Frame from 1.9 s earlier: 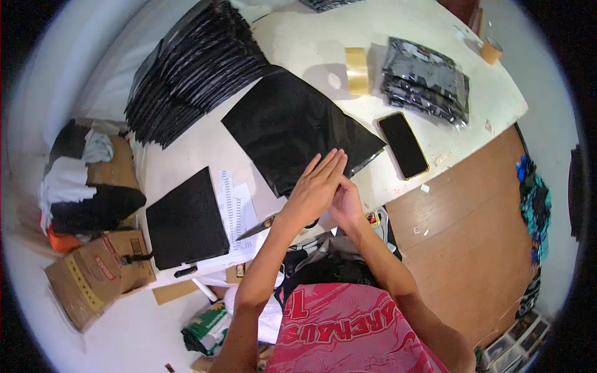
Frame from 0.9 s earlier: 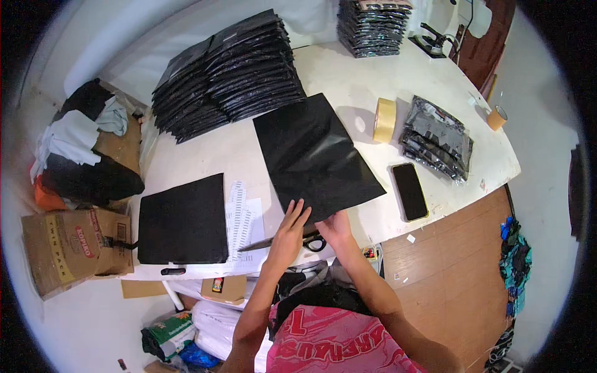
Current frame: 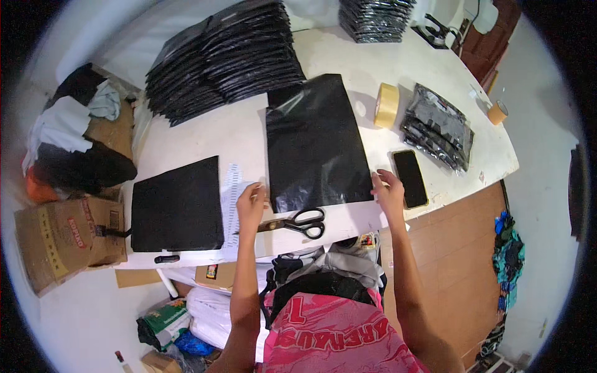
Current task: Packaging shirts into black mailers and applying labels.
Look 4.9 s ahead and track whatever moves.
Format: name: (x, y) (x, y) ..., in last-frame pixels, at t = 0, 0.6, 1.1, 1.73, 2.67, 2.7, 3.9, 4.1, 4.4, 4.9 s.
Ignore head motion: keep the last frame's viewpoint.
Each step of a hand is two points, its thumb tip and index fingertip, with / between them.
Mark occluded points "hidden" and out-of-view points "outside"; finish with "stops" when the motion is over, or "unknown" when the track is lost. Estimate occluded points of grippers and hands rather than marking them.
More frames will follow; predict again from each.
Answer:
black plastic mailer: (315, 149) (314, 150) (320, 154) (310, 126) (310, 130) (311, 127) (315, 140) (311, 142) (309, 144) (305, 144)
left hand: (262, 190)/(261, 188) (260, 169)/(264, 180) (167, 145)/(179, 124) (298, 123)/(299, 116) (310, 155)/(308, 137) (308, 154)/(305, 138) (274, 143)/(271, 149) (271, 141)/(269, 145) (267, 145)/(264, 145) (262, 145)/(260, 143)
right hand: (375, 176)/(376, 174) (376, 153)/(381, 164) (459, 93)/(444, 87) (316, 105)/(312, 102) (314, 151)/(315, 133) (315, 151)/(316, 133) (352, 120)/(356, 119) (357, 123)/(356, 118) (356, 129)/(352, 122) (347, 133)/(346, 120)

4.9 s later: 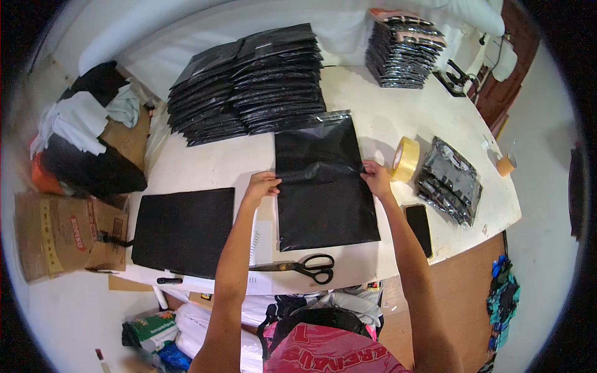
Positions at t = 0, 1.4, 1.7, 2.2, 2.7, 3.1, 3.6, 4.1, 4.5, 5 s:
black plastic mailer: (323, 183) (328, 187) (324, 188) (328, 195) (331, 195) (329, 218) (329, 218) (330, 211) stops
left hand: (281, 179)/(279, 176) (283, 168)/(281, 172) (283, 171)/(280, 172) (280, 169)/(278, 170) (274, 189)/(274, 191) (274, 239)/(282, 235) (280, 230)/(282, 225) (276, 218)/(277, 210) (272, 202)/(272, 194) (281, 233)/(279, 226)
right hand: (365, 176)/(365, 163) (370, 166)/(368, 166) (370, 162)/(366, 160) (374, 160)/(370, 160) (384, 182)/(383, 174) (389, 235)/(384, 228) (380, 227)/(379, 222) (387, 216)/(385, 208) (392, 198)/(390, 193) (382, 223)/(382, 217)

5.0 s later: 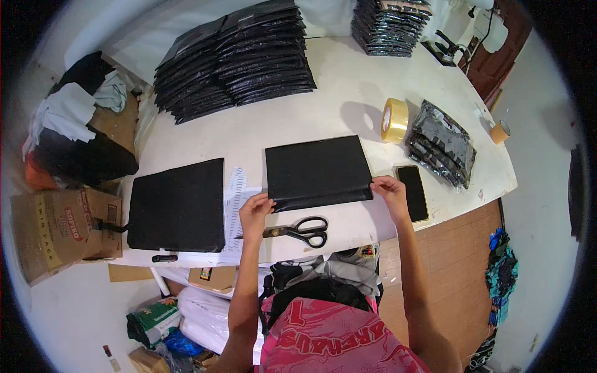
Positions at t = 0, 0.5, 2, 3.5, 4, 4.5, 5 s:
left hand: (270, 201)/(268, 194) (264, 188)/(263, 193) (270, 198)/(271, 200) (270, 200)/(265, 197) (295, 207)/(289, 195) (319, 223)/(289, 196) (337, 227)/(315, 197)
right hand: (373, 186)/(372, 180) (374, 171)/(375, 180) (371, 183)/(372, 184) (370, 188)/(373, 184) (316, 216)/(320, 190) (345, 214)/(353, 190) (331, 218)/(336, 193)

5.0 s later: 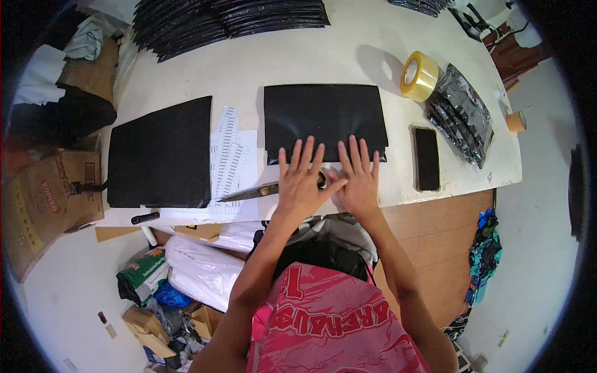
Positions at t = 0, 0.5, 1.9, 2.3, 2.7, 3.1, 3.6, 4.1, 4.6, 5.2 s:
black-handled scissors: (278, 188) (278, 188) (292, 208) (342, 210) (351, 202) (358, 211) (364, 225) (362, 221) (360, 217) (360, 216)
strip of printed labels: (234, 166) (234, 166) (232, 153) (230, 162) (236, 161) (239, 161) (314, 191) (324, 192) stops
left hand: (341, 184)/(319, 146) (320, 176)/(284, 147) (244, 172)/(231, 167) (236, 176)/(217, 163) (234, 180)/(223, 172) (231, 180)/(223, 170) (306, 191)/(305, 186) (320, 188)/(317, 189) stops
right hand: (334, 172)/(343, 144) (360, 169)/(365, 146) (339, 204)/(322, 190) (364, 231)/(359, 214) (358, 235)/(356, 217) (341, 239)/(342, 223) (356, 263)/(364, 264) (359, 259)/(364, 263) (353, 258)/(362, 259) (352, 257)/(363, 259)

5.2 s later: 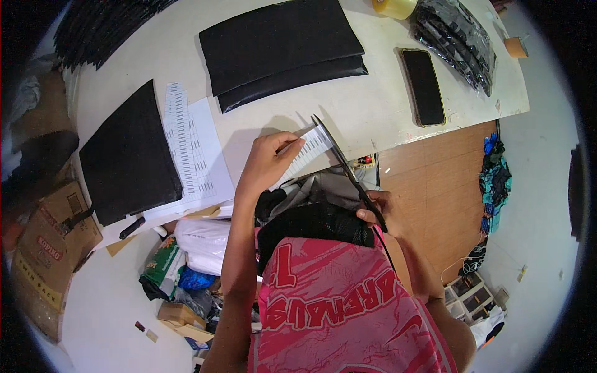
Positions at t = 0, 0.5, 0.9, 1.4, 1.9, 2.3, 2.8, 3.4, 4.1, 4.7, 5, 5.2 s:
black-handled scissors: (350, 173) (349, 173) (348, 173) (348, 173) (348, 172) (341, 179) (337, 169) (361, 157) (365, 141) (325, 119) stops
strip of printed labels: (306, 151) (306, 151) (305, 152) (305, 152) (305, 151) (202, 168) (205, 123) (211, 119) stops
left hand: (301, 144)/(298, 144) (300, 143)/(298, 144) (300, 143)/(298, 144) (301, 142)/(298, 143) (300, 142)/(296, 141) (195, 155)/(197, 155) (192, 160)/(181, 146) (225, 182)/(213, 160) (297, 177)/(297, 155) (287, 164)/(290, 151) (307, 168)/(317, 161) (310, 171)/(321, 165)
right hand: (354, 214)/(367, 213) (353, 214)/(366, 213) (353, 212)/(364, 212) (353, 210)/(362, 213) (351, 208)/(368, 216) (348, 216)/(367, 219) (344, 212)/(366, 209) (362, 195)/(380, 200) (369, 177)/(385, 174) (369, 134)/(357, 117) (322, 149)/(314, 139) (315, 162)/(308, 157)

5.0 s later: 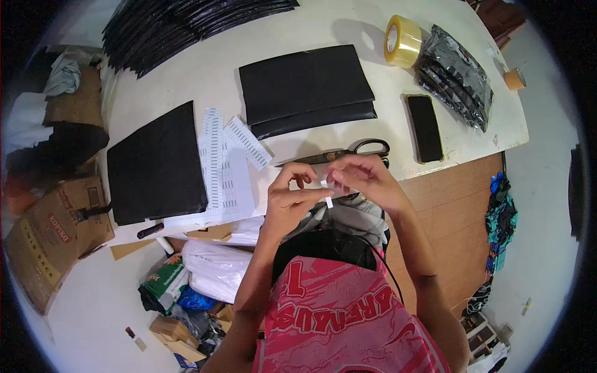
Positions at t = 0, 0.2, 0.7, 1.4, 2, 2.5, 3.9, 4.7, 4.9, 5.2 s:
small white label: (327, 196) (330, 203) (328, 164) (324, 164) (306, 99) stops
roll of clear packing tape: (402, 41) (402, 41) (402, 41) (402, 41) (402, 41) (402, 41) (392, 38) (353, 162) (327, 169) (309, 186)
left hand: (321, 195)/(331, 188) (323, 197)/(334, 191) (322, 176)/(320, 165) (308, 167)/(306, 152) (298, 100)/(296, 97) (296, 103)/(294, 99) (394, 34)/(386, 38) (338, 156)/(345, 155) (316, 173)/(325, 169) (317, 201)/(314, 182)
right hand: (335, 178)/(330, 170) (328, 189)/(324, 185) (338, 165)/(333, 157) (336, 167)/(331, 164) (346, 171)/(347, 171) (349, 175)/(350, 173) (357, 176)/(352, 159) (358, 179)/(361, 149) (334, 183)/(331, 170) (321, 186)/(317, 178)

